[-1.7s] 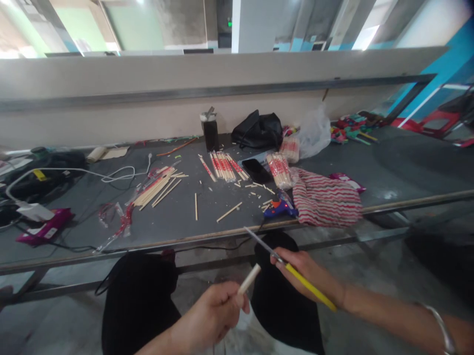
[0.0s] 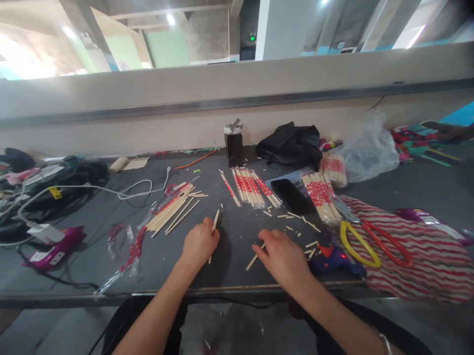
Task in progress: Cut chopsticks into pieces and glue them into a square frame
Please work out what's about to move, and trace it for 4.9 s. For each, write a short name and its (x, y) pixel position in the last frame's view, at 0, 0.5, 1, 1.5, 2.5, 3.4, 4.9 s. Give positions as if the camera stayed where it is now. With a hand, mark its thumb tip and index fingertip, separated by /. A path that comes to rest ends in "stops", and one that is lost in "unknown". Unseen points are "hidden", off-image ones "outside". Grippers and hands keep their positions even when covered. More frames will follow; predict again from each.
wooden chopstick piece: (216, 221) (215, 214) (259, 230) (228, 236) (220, 233) (237, 237) (237, 237)
wooden chopstick piece: (217, 222) (217, 215) (263, 230) (229, 236) (222, 233) (231, 256) (213, 276)
wooden chopstick piece: (256, 257) (269, 233) (272, 239) (278, 251) stops
left hand: (213, 230)/(212, 230) (216, 222)/(214, 228) (227, 233)/(224, 236) (210, 237)/(209, 241) (211, 240)/(215, 235) stops
right hand: (258, 244)/(262, 242) (272, 231)/(265, 226) (251, 218)/(250, 220) (230, 239)/(231, 239) (224, 232)/(226, 233) (235, 261)/(234, 258) (218, 277)/(219, 279)

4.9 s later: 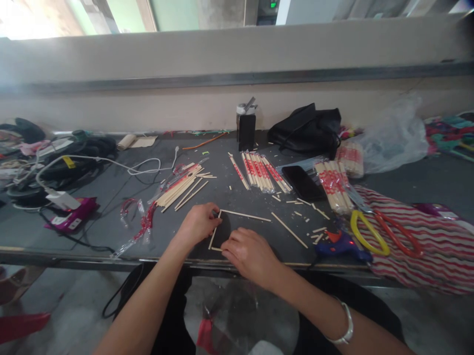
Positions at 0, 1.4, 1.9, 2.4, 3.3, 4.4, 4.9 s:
scissors with yellow and red handles: (375, 226) (379, 218) (288, 259) (282, 264) (283, 264) stops
wooden chopstick piece: (220, 249) (240, 212) (247, 225) (252, 232) (254, 237) stops
short wooden chopstick piece: (214, 233) hidden (224, 213) stops
left hand: (219, 221)/(221, 215) (242, 213)/(246, 215) (249, 231)/(256, 233) (251, 242)/(261, 237) (252, 247)/(266, 243) (255, 251)/(264, 254) (256, 254)/(266, 256)
right hand: (225, 251)/(225, 253) (368, 220)/(377, 209) (277, 255)/(269, 230) (274, 261)/(262, 238) (274, 264)/(265, 239) (278, 261)/(267, 241) (282, 262)/(268, 244)

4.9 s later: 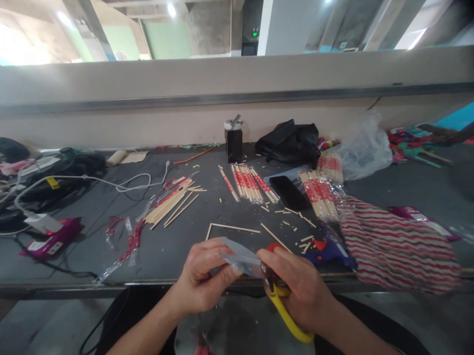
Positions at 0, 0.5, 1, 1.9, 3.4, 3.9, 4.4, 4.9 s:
scissors with yellow and red handles: (271, 281) (271, 279) (272, 281) (251, 235) (250, 258) (238, 268) (293, 341) outside
wooden chopstick piece: (236, 228) (236, 228) (236, 228) (229, 227) (216, 232) (212, 240) (221, 296) (234, 347)
wooden chopstick piece: (240, 255) (239, 253) (224, 247) (204, 240) (214, 234) (210, 242) (227, 289) (239, 332)
left hand: (241, 270)/(251, 271) (239, 262)/(249, 262) (241, 270)/(249, 269) (206, 211)/(208, 214) (207, 212)/(209, 207) (208, 213)/(213, 212) (225, 304)/(233, 294) outside
right hand: (271, 275)/(255, 258) (264, 274)/(252, 257) (269, 277)/(254, 260) (255, 235)/(243, 225) (230, 265)/(231, 236) (223, 278)/(225, 248) (268, 345)/(267, 296) outside

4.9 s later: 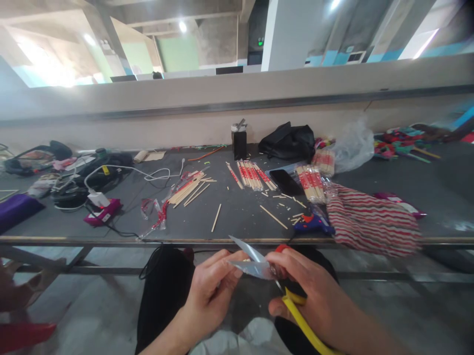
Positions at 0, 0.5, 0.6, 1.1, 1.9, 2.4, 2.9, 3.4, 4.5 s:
scissors with yellow and red handles: (282, 287) (283, 298) (283, 298) (286, 302) (289, 301) stops
wooden chopstick piece: (237, 245) (247, 271) (249, 272) (251, 277) (253, 285) (252, 277) (254, 275) (258, 275) (258, 275)
wooden chopstick piece: (241, 247) (251, 272) (252, 273) (253, 277) (256, 285) (254, 277) (255, 275) (259, 276) (259, 277)
left hand: (237, 272)/(253, 261) (243, 286)/(259, 271) (244, 286)/(260, 273) (247, 291)/(262, 278) (248, 292)/(260, 294) (252, 292)/(261, 282) (252, 292)/(262, 283) (255, 290)/(267, 288) (257, 291)/(260, 305)
right hand: (267, 300)/(266, 270) (268, 317)/(263, 269) (267, 320)/(262, 271) (271, 329)/(263, 273) (278, 320)/(262, 277) (281, 313)/(263, 270) (279, 310)/(264, 268) (289, 296)/(264, 273) (290, 299)/(266, 281)

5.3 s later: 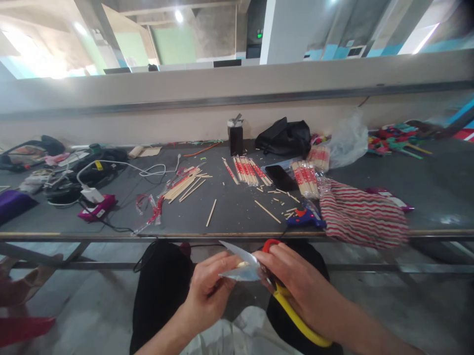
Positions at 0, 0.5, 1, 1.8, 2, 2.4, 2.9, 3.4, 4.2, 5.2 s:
scissors with yellow and red handles: (274, 284) (273, 286) (272, 289) (263, 281) (263, 280) (268, 262) (251, 271) (253, 270) (266, 265) (269, 269)
wooden chopstick piece: (240, 264) (239, 266) (232, 261) (222, 253) (219, 253) (212, 251) (219, 244) (223, 243) hidden hidden
wooden chopstick piece: (243, 265) (242, 267) (235, 262) (225, 254) (222, 253) (214, 251) (221, 244) (225, 243) hidden hidden
left hand: (239, 279)/(247, 268) (236, 280)/(248, 269) (235, 283)/(235, 296) (221, 264)/(228, 254) (223, 266)/(232, 257) (212, 228)/(217, 222) (216, 218)/(218, 213) (224, 218)/(226, 212) (232, 249)/(238, 238) (237, 259)/(252, 242)
right hand: (283, 286)/(252, 264) (275, 285)/(250, 266) (280, 289)/(258, 278) (254, 275)/(245, 262) (254, 276)/(245, 265) (247, 265)/(246, 244) (236, 274)/(237, 249) (237, 276)/(240, 248) (253, 270)/(248, 247) (261, 267)/(249, 251)

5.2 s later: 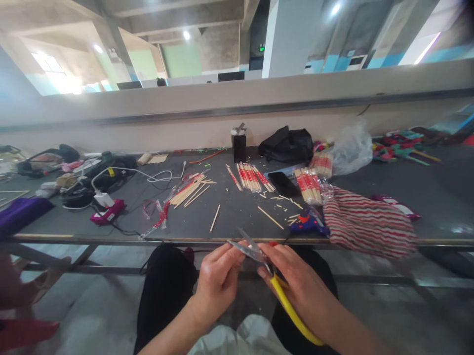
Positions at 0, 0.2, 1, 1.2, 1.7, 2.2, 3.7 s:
scissors with yellow and red handles: (272, 273) (272, 273) (284, 264) (285, 270) (281, 280) (282, 285) (269, 256)
left hand: (241, 262)/(255, 246) (241, 262)/(255, 246) (242, 252)/(248, 243) (240, 248)/(248, 246) (247, 263)/(253, 260) (248, 269)/(252, 274) (213, 222)/(208, 209)
right hand: (263, 271)/(252, 255) (264, 269)/(252, 252) (273, 258)/(264, 251) (273, 261)/(263, 254) (276, 275)/(259, 260) (279, 281)/(261, 266) (256, 255)/(251, 244)

